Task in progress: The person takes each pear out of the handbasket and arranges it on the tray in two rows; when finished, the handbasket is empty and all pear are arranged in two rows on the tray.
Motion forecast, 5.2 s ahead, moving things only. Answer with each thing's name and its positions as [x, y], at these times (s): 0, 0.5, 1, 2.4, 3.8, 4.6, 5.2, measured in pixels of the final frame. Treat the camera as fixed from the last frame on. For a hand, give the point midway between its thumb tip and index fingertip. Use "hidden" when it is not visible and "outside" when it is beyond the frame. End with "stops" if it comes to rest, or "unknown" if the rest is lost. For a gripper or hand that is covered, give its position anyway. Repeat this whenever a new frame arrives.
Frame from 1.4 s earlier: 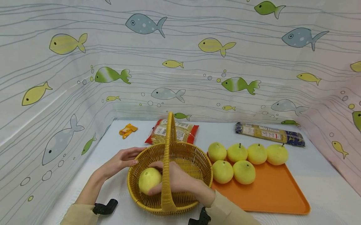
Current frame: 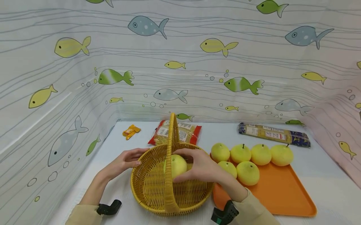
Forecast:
yellow pear: [176, 167] [186, 164] [202, 154] [250, 138] [273, 162] [273, 178] [272, 176]
right hand: [169, 167] [180, 163] [198, 153] [248, 135] [271, 160] [271, 176] [272, 176]

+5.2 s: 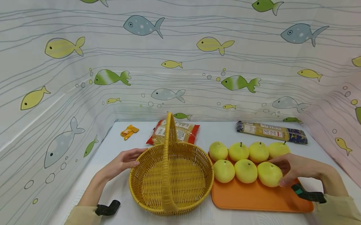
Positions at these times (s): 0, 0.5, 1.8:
right hand: [270, 174] [271, 171] [278, 167]

